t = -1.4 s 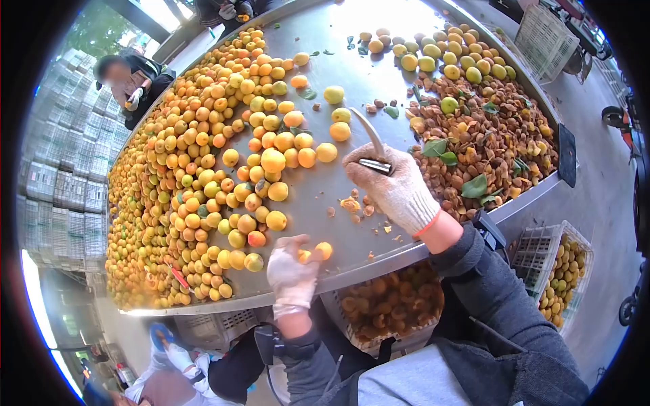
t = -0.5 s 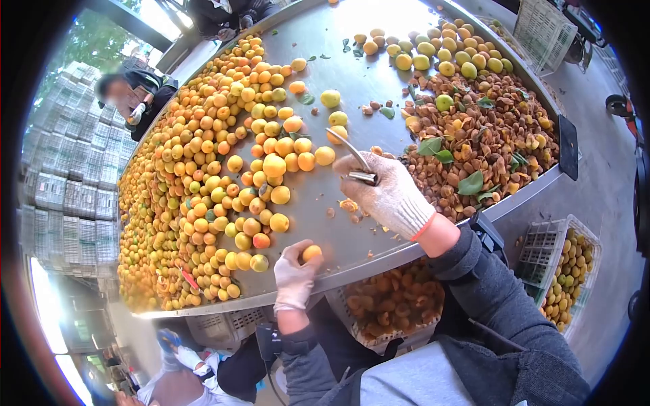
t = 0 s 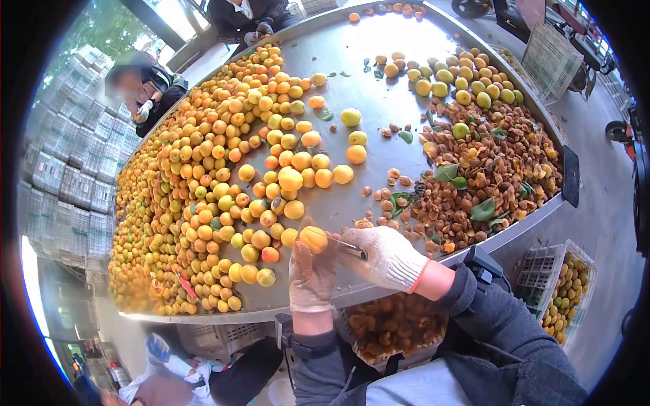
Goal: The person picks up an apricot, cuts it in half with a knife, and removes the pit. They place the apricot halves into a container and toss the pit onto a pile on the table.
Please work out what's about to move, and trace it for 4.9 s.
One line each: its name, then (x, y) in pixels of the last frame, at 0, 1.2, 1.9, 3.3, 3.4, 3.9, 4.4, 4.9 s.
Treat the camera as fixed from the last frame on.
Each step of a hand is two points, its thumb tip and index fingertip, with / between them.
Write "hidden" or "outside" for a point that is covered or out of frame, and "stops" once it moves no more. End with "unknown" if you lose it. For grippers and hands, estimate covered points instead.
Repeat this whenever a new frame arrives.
curved knife with red handle end: (347, 246) (361, 242) (370, 225) (404, 188) (404, 189) (440, 175) (446, 170) (413, 183)
orange apricot: (313, 240) (300, 242) (324, 244) (357, 254) (357, 255) (358, 244) (396, 297) hidden
left hand: (295, 246)/(311, 224) (310, 249)/(291, 225) (310, 244)/(316, 225) (337, 239)/(353, 234) (337, 239)/(355, 231) (362, 244)/(352, 230) (405, 309)/(395, 280) (307, 238)/(295, 225)
right hand: (341, 256)/(339, 243) (356, 266)/(351, 264) (360, 231)/(355, 225) (378, 182)/(377, 170) (377, 181)/(377, 169) (411, 169)/(408, 157) (419, 165)/(416, 153) (384, 193)/(378, 183)

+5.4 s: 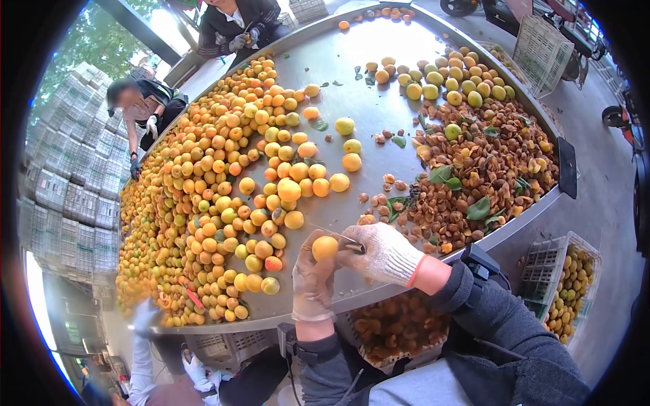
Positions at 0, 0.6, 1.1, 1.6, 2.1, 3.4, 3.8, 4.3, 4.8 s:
curved knife with red handle end: (348, 242) (342, 252) (339, 262) (344, 257) (342, 262) (407, 193) (393, 202) (391, 198) (348, 235)
yellow apricot: (325, 249) (301, 246) (304, 248) (320, 247) (321, 254) (341, 257) (356, 259) (350, 259) (325, 247)
left hand: (333, 256)/(320, 227) (284, 253)/(291, 231) (287, 257)/(300, 236) (330, 253)/(307, 234) (330, 261)/(310, 236) (318, 249)/(336, 239) (337, 250)/(348, 241) (333, 246)/(343, 238) (313, 244)/(318, 230)
right hand: (343, 258)/(343, 245) (340, 263)/(334, 252) (340, 268)/(329, 259) (344, 259)/(337, 255) (342, 279)/(337, 280) (375, 186)/(373, 172) (358, 207)/(348, 192) (362, 193)/(358, 180) (335, 240)/(331, 229)

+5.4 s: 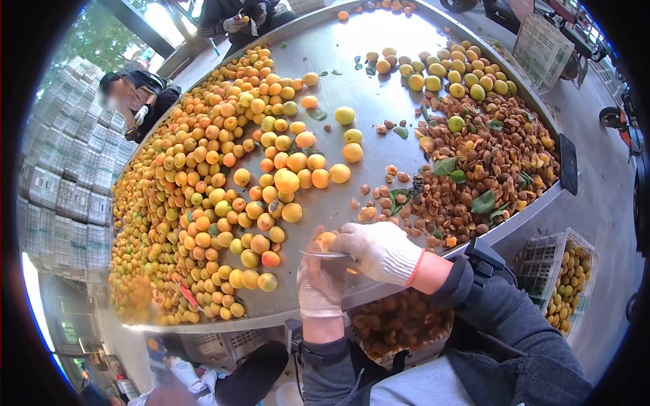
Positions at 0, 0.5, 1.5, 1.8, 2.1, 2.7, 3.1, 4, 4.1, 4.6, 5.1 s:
curved knife with red handle end: (343, 256) (356, 214) (382, 197) (377, 201) (370, 211) (354, 244) (364, 232) (347, 261) (345, 257) (348, 250) (354, 251)
yellow apricot: (251, 279) (251, 279) (251, 279) (254, 275) (258, 269) (325, 238) (316, 248) (308, 248) (318, 248) (327, 245) (335, 243)
greenish-yellow apricot: (268, 282) (268, 282) (268, 282) (273, 286) (298, 295) stops
left hand: (313, 243)/(321, 228) (324, 245)/(330, 235) (270, 273)/(258, 266) (258, 274)/(243, 274) (248, 265)/(247, 253) (305, 249)/(308, 221) (303, 248)/(313, 228) (285, 256)/(299, 234) (301, 254)/(305, 233) (349, 247)/(313, 228) (354, 250)/(327, 225)
right hand: (350, 259)/(340, 248) (363, 214)/(363, 211) (368, 199)/(365, 191) (363, 204)/(361, 196) (363, 217)/(361, 207) (351, 252)/(345, 244) (349, 244)/(342, 237) (349, 265)/(341, 261) (349, 262)/(339, 259) (350, 254)/(345, 247) (357, 266)/(356, 266)

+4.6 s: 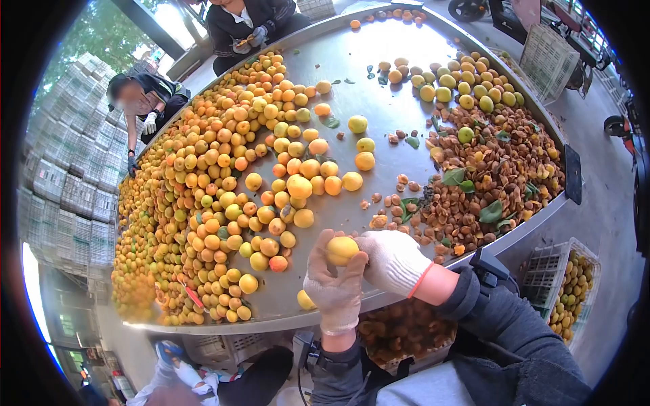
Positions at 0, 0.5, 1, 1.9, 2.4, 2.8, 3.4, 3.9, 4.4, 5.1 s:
curved knife with red handle end: (361, 256) (367, 257) (393, 231) (443, 194) (421, 189) (428, 182) (423, 190) (395, 212) (358, 262) (355, 270)
yellow apricot: (342, 250) (351, 248) (370, 245) (366, 255) (371, 259) (335, 247) (431, 319) hidden hidden hidden
red-blushed orange apricot: (278, 263) (278, 263) (278, 263) (278, 263) (278, 263) (278, 263) (278, 263) (296, 260) (321, 247) (327, 258)
left hand: (363, 252)/(328, 233) (368, 256)/(342, 230) (375, 251)/(356, 226) (340, 244)/(360, 237) (351, 243)/(362, 239) (337, 244)/(331, 231) (319, 284)/(305, 270) (288, 260)/(290, 241) (304, 254)/(319, 229) (348, 258)/(322, 234)
right hand: (362, 260)/(358, 253) (369, 271)/(368, 271) (375, 255)/(365, 230) (408, 185)/(407, 170) (393, 184)/(390, 173) (398, 179)/(394, 167) (395, 192)/(386, 182) (370, 227)/(360, 219) (356, 270)/(343, 258) (353, 273)/(355, 276)

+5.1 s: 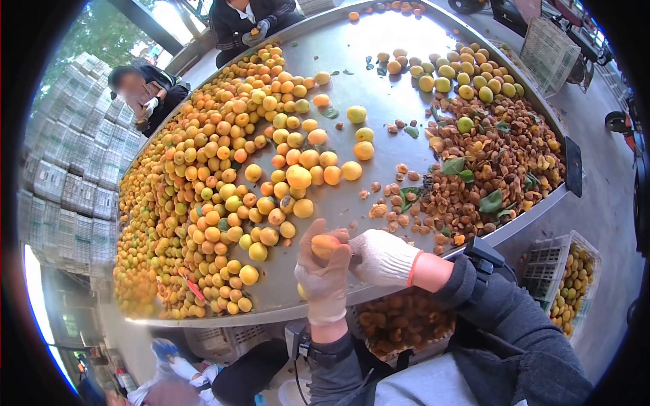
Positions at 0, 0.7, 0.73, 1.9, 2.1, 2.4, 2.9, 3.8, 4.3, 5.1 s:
curved knife with red handle end: (354, 259) (360, 249) (361, 249) (385, 225) (393, 203) (440, 174) (433, 195) (416, 178) (379, 226) (384, 216)
red-blushed orange apricot: (326, 247) (342, 244) (342, 244) (350, 239) (333, 242) (359, 245) (374, 237) (378, 247) (353, 226) (343, 251)
left hand: (347, 247)/(321, 223) (358, 248)/(333, 223) (361, 246)/(335, 223) (356, 248)/(345, 222) (318, 241)/(331, 220) (340, 236)/(355, 225) (355, 231)/(365, 222) (359, 231)/(382, 222) (326, 231)/(342, 210) (334, 241)/(329, 228)
right hand: (352, 262)/(354, 265) (360, 261)/(355, 259) (360, 260)/(355, 259) (364, 237)/(363, 230) (371, 222)/(367, 223) (416, 155)/(405, 149) (391, 188)/(391, 168) (393, 168)/(392, 162) (354, 225)/(353, 210) (371, 215)/(369, 213)

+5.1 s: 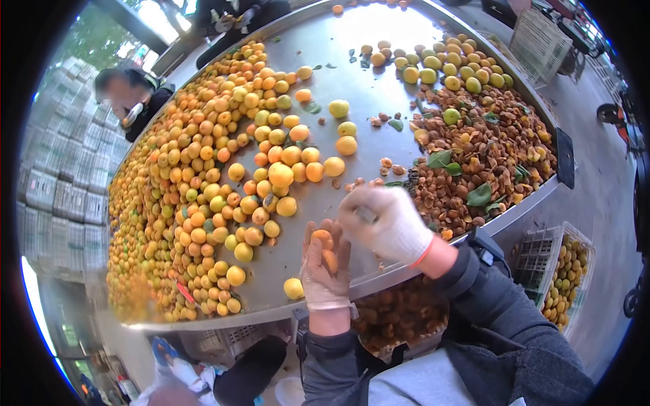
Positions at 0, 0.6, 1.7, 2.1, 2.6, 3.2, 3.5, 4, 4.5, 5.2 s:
curved knife with red handle end: (366, 214) (422, 160) (351, 249) (352, 247) (353, 248) (355, 254) (357, 255) (351, 248) (351, 246) (347, 253)
greenish-yellow apricot: (294, 288) (293, 285) (316, 239) (329, 240) (324, 242) (325, 247) (322, 248) (326, 240) (326, 238) (319, 243)
left hand: (317, 241)/(312, 226) (302, 291)/(288, 284) (311, 252)/(308, 221) (341, 252)/(318, 222) (336, 255)/(316, 224) (353, 259)/(320, 229) (343, 256)/(319, 226) (335, 242)/(313, 217) (341, 239)/(319, 216) (348, 248)/(313, 221)
right hand: (352, 214)/(349, 211) (393, 160)/(383, 163) (348, 259)/(342, 255) (349, 257)/(342, 250) (348, 255)/(333, 240) (342, 260)/(332, 249) (346, 258)/(338, 250) (347, 252)/(340, 245) (342, 254)/(333, 243) (341, 264)/(334, 258)

